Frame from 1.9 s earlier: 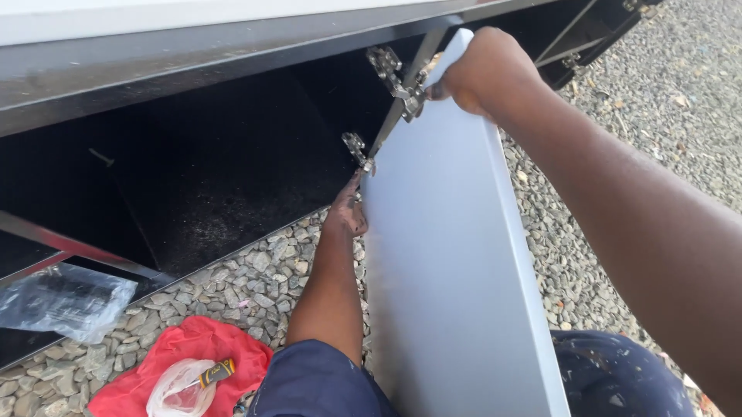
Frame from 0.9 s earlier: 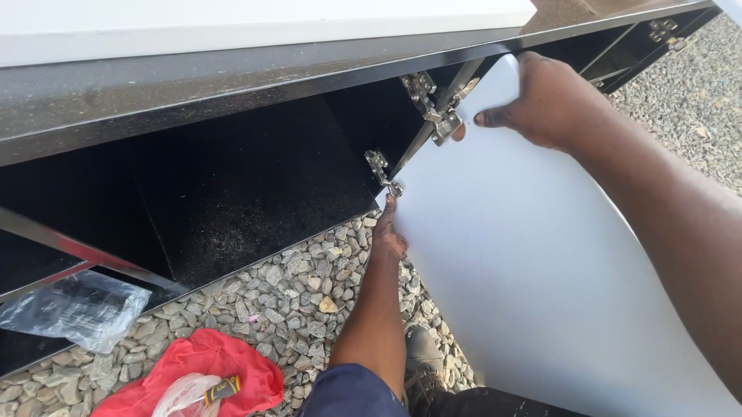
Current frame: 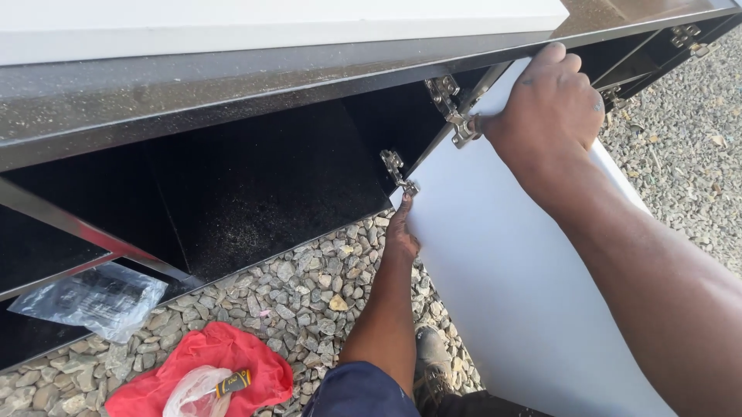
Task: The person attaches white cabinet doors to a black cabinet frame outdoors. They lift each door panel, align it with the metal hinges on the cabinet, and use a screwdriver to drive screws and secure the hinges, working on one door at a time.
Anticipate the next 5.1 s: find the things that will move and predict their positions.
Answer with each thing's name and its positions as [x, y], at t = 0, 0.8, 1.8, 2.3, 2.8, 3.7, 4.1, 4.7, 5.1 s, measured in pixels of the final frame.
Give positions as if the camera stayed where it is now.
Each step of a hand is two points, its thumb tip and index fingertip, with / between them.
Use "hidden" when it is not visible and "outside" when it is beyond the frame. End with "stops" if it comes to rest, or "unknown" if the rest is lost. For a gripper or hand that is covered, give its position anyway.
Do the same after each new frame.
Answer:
white cabinet door panel: [533, 266] [547, 257] [541, 269] [564, 266] [571, 248] [563, 257] [564, 258] [562, 251] [560, 250]
left hand: [409, 195]/[411, 202] [404, 194]/[410, 198] [405, 198]/[406, 205] [407, 197]/[413, 201] [411, 195]/[409, 207] [410, 193]/[407, 207] [451, 144]/[438, 170] [435, 170]/[434, 205] [400, 195]/[413, 208]
right hand: [466, 124]/[545, 76] [482, 122]/[547, 83] [459, 136]/[548, 78] [534, 139]/[574, 139] [540, 125]/[584, 129] [527, 132]/[579, 132] [524, 136]/[572, 126] [522, 144]/[570, 127] [523, 145]/[570, 130]

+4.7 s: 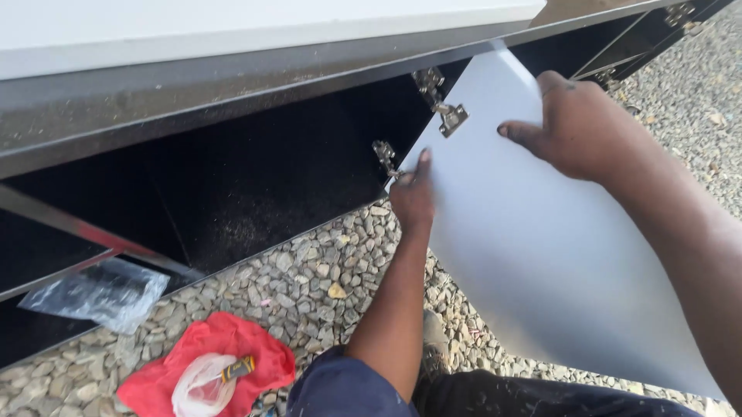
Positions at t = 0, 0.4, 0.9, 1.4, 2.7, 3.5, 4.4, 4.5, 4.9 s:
white cabinet door panel: [545, 232] [545, 230] [545, 229] [549, 225] [546, 234] [542, 224] [538, 235] [536, 239] [518, 243]
left hand: [423, 157]/[424, 191] [391, 183]/[406, 195] [398, 183]/[408, 184] [401, 179]/[408, 186] [406, 182]/[402, 192] [434, 132]/[434, 154] [448, 126]/[433, 162] [458, 132]/[453, 162] [435, 147]/[442, 143]
right hand: [502, 129]/[549, 111] [503, 130]/[549, 113] [510, 132]/[556, 116] [519, 135]/[566, 116] [450, 123]/[540, 48] [494, 101]/[525, 69] [493, 92]/[533, 84] [495, 92]/[531, 79] [495, 100]/[537, 86]

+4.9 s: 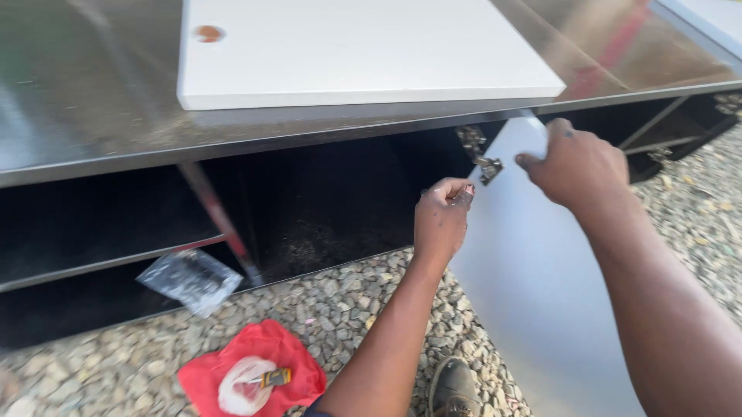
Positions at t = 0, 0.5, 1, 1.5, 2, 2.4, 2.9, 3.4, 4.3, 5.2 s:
white cabinet door panel: [545, 290] [581, 219] stops
yellow and gray stubby screwdriver: [272, 378] [272, 378] [272, 378] [273, 373] [284, 352] [284, 357] [269, 360] [256, 361] [270, 336] hidden
small metal screw: hidden hidden hidden hidden hidden hidden [234, 366] [233, 356] [256, 314] hidden
left hand: [467, 189]/[473, 188] [144, 205]/[154, 183] [199, 372]/[208, 364] [246, 388]/[248, 382] [257, 378]/[252, 370] [245, 374]/[244, 378] [232, 368]/[232, 359] [228, 356]/[231, 351] [253, 314]/[258, 308] [482, 165]/[481, 172]
right hand: [520, 157]/[557, 149] [367, 123]/[367, 115] [258, 337]/[258, 342] [277, 384]/[273, 358] [291, 347]/[285, 344] [289, 349]/[281, 347] [261, 371]/[267, 363] [248, 374]/[261, 358] [262, 349]/[275, 343] [443, 197]/[444, 195]

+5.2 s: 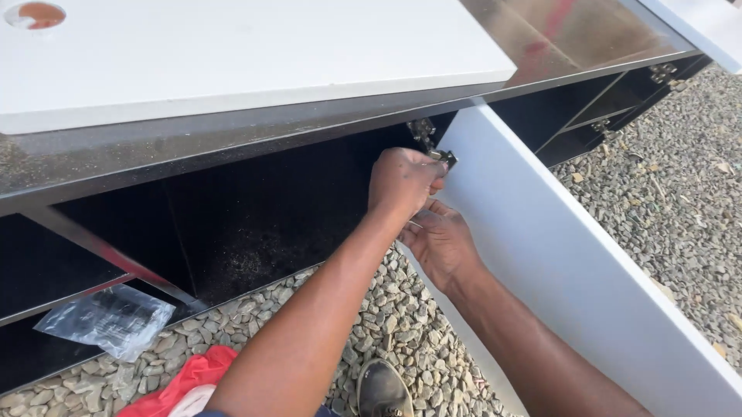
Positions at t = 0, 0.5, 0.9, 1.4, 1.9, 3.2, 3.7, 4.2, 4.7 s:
left hand: [445, 172]/[444, 178] [442, 168]/[446, 166] [423, 161]/[420, 166] [411, 172]/[401, 207] [414, 191]/[411, 163] [429, 186]/[412, 165] [427, 179]/[427, 160] [423, 180]/[430, 158] [411, 181]/[399, 179]
right hand: [405, 209]/[405, 204] [412, 199]/[408, 186] [417, 191]/[413, 176] [425, 177]/[418, 165] [439, 163]/[417, 173] [441, 166]/[418, 166] [437, 167]/[420, 167] [432, 174]/[418, 171] [429, 171]/[415, 169]

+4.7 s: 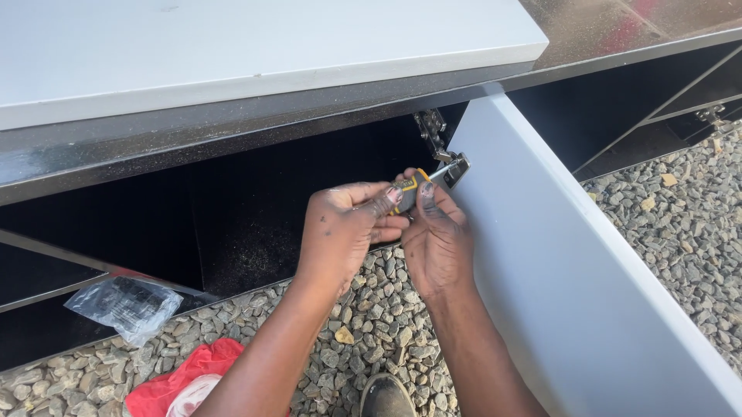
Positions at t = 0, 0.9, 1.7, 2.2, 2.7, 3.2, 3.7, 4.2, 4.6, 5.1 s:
white cabinet door panel: [568, 269] [568, 269] [568, 269] [568, 269] [568, 269] [568, 269] [568, 269] [568, 269] [568, 269] [552, 331]
yellow and gray stubby screwdriver: [408, 191] [411, 184] [412, 180] [423, 174] [410, 180] [409, 190] [415, 174] [432, 178] [422, 177] [413, 188]
left hand: [399, 190]/[392, 185] [408, 201]/[407, 177] [416, 199]/[407, 181] [405, 192]/[417, 170] [409, 188]/[408, 194] [406, 188]/[404, 198] [415, 193]/[395, 168] [420, 172]/[412, 173] [413, 141]/[430, 207] [417, 189]/[421, 195]
right hand: [421, 179]/[409, 175] [439, 171]/[411, 172] [437, 171]/[411, 171] [449, 167]/[416, 159] [435, 171]/[410, 165] [436, 172]/[406, 173] [450, 171]/[413, 164] [470, 174]/[428, 167] [454, 161]/[414, 176] [519, 161]/[554, 136]

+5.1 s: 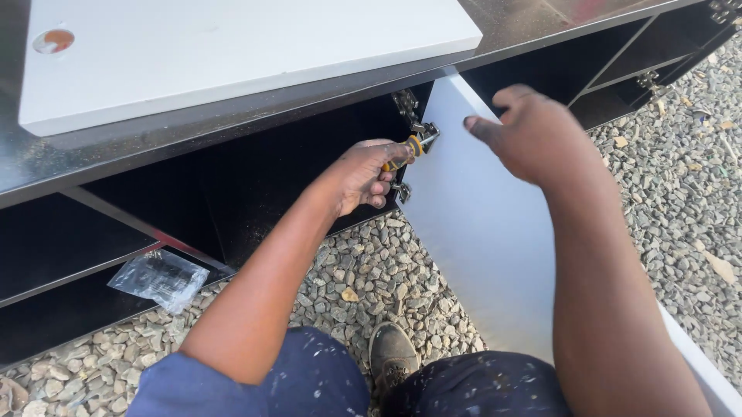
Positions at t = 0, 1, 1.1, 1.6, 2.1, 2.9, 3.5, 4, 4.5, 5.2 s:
yellow and gray stubby screwdriver: [403, 152] [403, 143] [403, 143] [402, 143] [402, 145] [400, 139] [413, 139] [402, 145] [409, 139] [412, 147]
left hand: [407, 151]/[409, 157] [405, 147]/[407, 150] [404, 149]/[406, 151] [399, 146]/[402, 149] [401, 148]/[404, 152] [415, 150]/[407, 139] [419, 157]/[406, 144] [422, 146]/[420, 161] [423, 145]/[408, 149] [420, 158]/[405, 154]
right hand: [475, 120]/[500, 102] [467, 133]/[490, 121] [467, 133]/[490, 122] [470, 133]/[492, 123] [470, 135]/[493, 123] [469, 133]/[489, 123] [471, 134]/[487, 122] [471, 136]/[489, 121] stops

